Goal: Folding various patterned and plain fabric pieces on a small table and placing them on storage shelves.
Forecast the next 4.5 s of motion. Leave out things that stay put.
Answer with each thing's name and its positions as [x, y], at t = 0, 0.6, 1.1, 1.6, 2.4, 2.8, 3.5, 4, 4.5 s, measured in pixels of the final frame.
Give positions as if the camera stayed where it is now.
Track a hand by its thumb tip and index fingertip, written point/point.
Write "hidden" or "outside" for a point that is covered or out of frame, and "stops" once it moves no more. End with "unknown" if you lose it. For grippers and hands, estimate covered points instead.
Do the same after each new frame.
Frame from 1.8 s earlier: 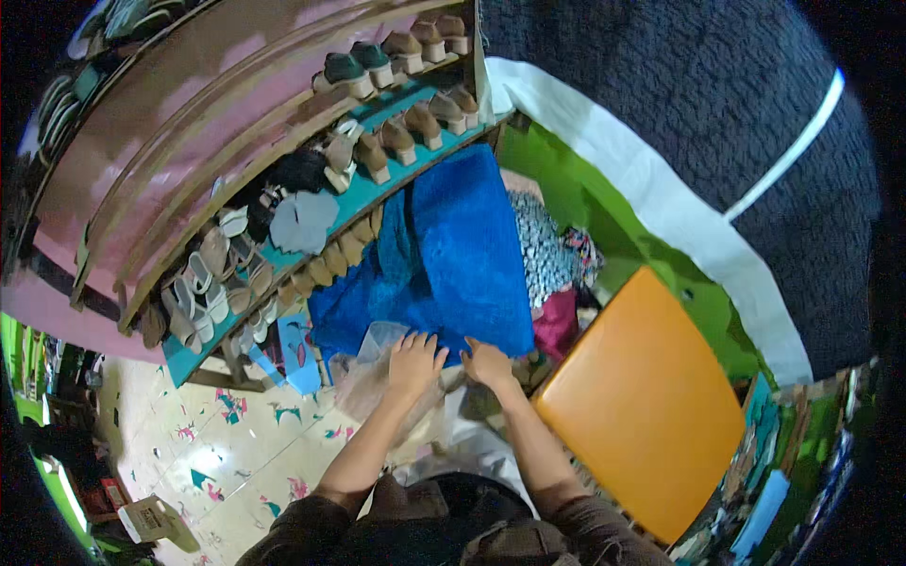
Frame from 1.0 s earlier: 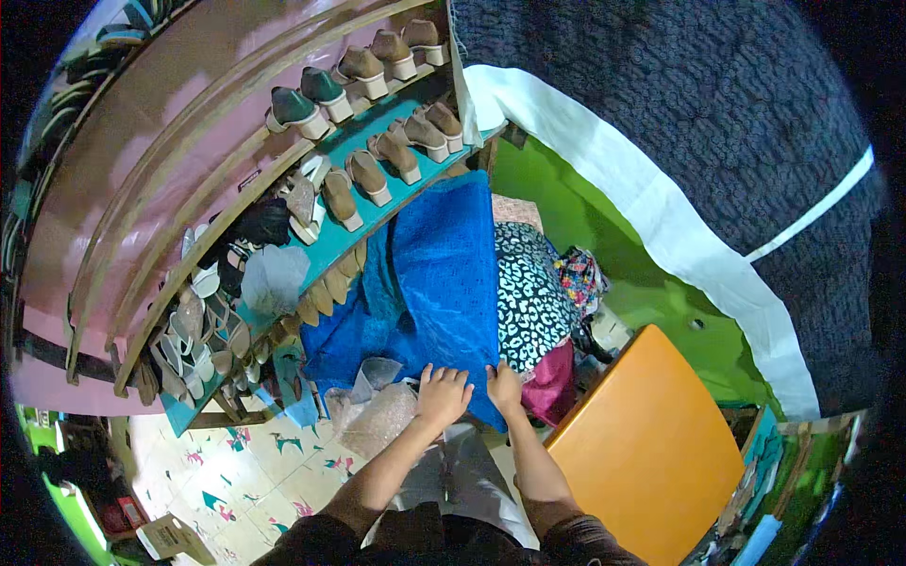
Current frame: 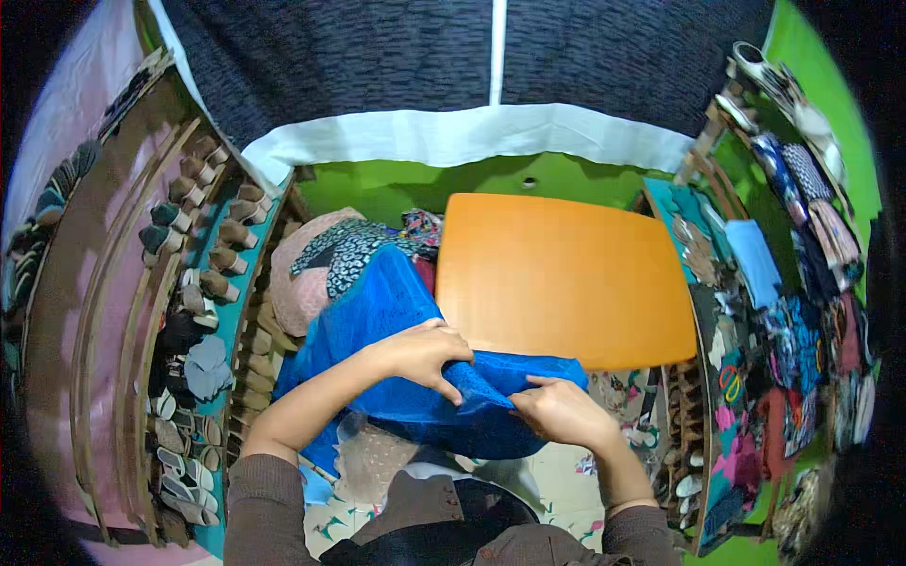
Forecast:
large blue textured fabric: [418, 371] [640, 451] [659, 457] [655, 362] [588, 279] [580, 216] [569, 268] [574, 277] [624, 293]
left hand: [455, 402]/[470, 363] [587, 434]/[594, 401] [581, 439]/[582, 424] [621, 262]/[640, 243] [523, 227]/[509, 206] [500, 125]/[481, 112] [556, 330]/[548, 303] [578, 373]/[585, 341] [602, 342]/[606, 323]
right hand: [526, 417]/[523, 412] [741, 414]/[738, 401] [750, 405]/[748, 395] [775, 286]/[776, 268] [675, 202]/[673, 191] [647, 125]/[646, 117] [621, 315]/[627, 296] [653, 351]/[669, 344] [689, 310]/[689, 303]

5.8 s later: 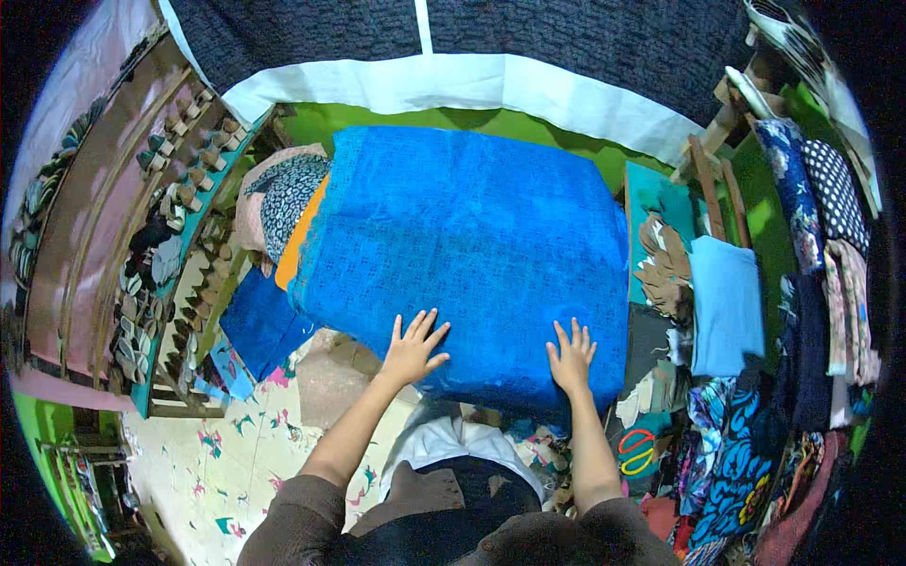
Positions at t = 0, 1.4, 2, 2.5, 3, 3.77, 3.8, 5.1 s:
large blue textured fabric: [467, 262] [470, 246] [431, 253] [393, 308] [347, 319] [323, 339] [322, 345] [360, 500]
left hand: [446, 357]/[448, 322] [342, 249]/[337, 232] [286, 239]/[259, 207] [262, 311]/[220, 255] [300, 349]/[301, 325] [250, 338]/[257, 331] [246, 341]/[254, 334] [267, 426]/[274, 426]
right hand: [552, 344]/[562, 322] [607, 314]/[613, 307] [519, 330]/[565, 279] [386, 333]/[385, 309] [333, 355]/[328, 343] [366, 401]/[374, 379] [365, 404]/[373, 385] [570, 515]/[566, 501]

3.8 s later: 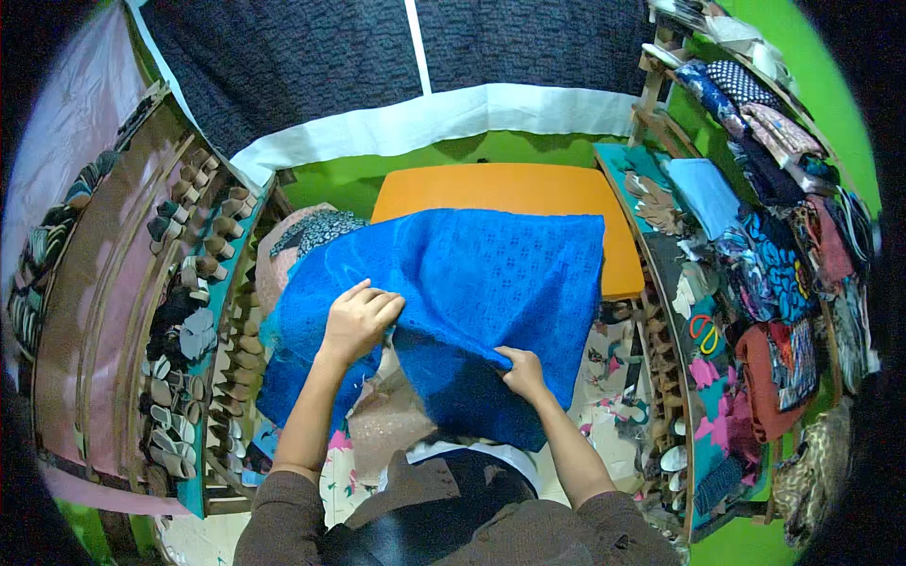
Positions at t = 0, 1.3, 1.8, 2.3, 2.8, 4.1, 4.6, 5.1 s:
large blue textured fabric: [453, 307] [571, 395] [520, 235] [503, 207] [502, 229] [508, 236] [523, 248] [522, 249]
left hand: [389, 312]/[399, 301] [475, 346]/[495, 327] [435, 161]/[437, 152] [436, 140]/[433, 135] [483, 211]/[473, 195] [507, 319]/[514, 280] [500, 294]/[509, 263] [522, 353]/[528, 327]
right hand: [492, 369]/[493, 347] [704, 319]/[697, 299] [604, 153]/[593, 140] [564, 139]/[556, 131] [534, 207]/[537, 193] [546, 262]/[547, 234] [573, 298]/[573, 264] [582, 302]/[575, 276]

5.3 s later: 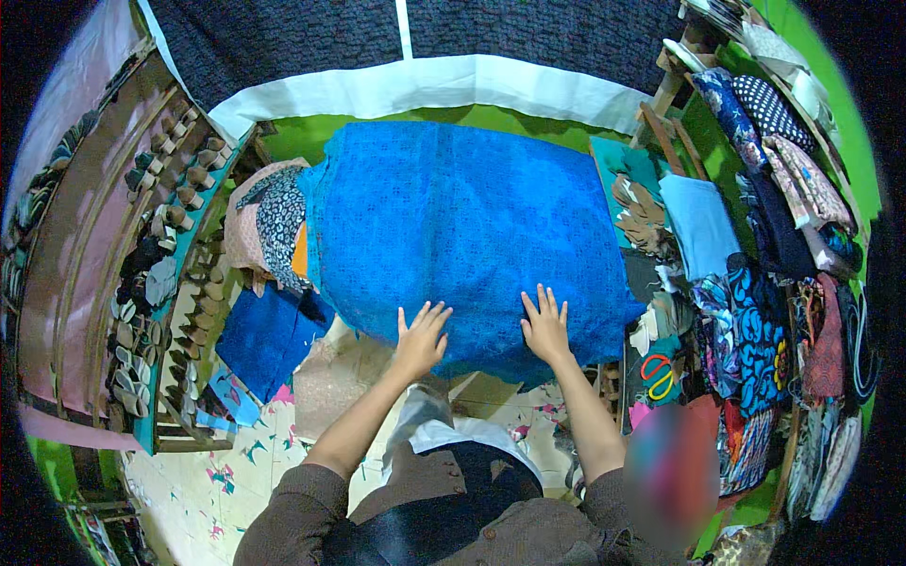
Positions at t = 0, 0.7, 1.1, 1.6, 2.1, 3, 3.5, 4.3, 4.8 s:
large blue textured fabric: [467, 245] [472, 236] [463, 241] [469, 248] [477, 246] [496, 252] [514, 236] [510, 238] [494, 236]
left hand: [445, 339]/[450, 310] [440, 316]/[449, 291] [440, 309]/[447, 299] [447, 351]/[463, 298] [497, 362]/[512, 316] [537, 343]/[541, 308] [550, 305]/[552, 270] [571, 280]/[580, 264] [501, 337]/[499, 291]
right hand: [526, 322]/[527, 293] [519, 326]/[507, 299] [518, 313]/[512, 303] [514, 345]/[522, 300] [591, 326]/[621, 316] [602, 311]/[586, 301] [620, 259]/[599, 253] [607, 304]/[645, 269] [621, 265]/[615, 256]

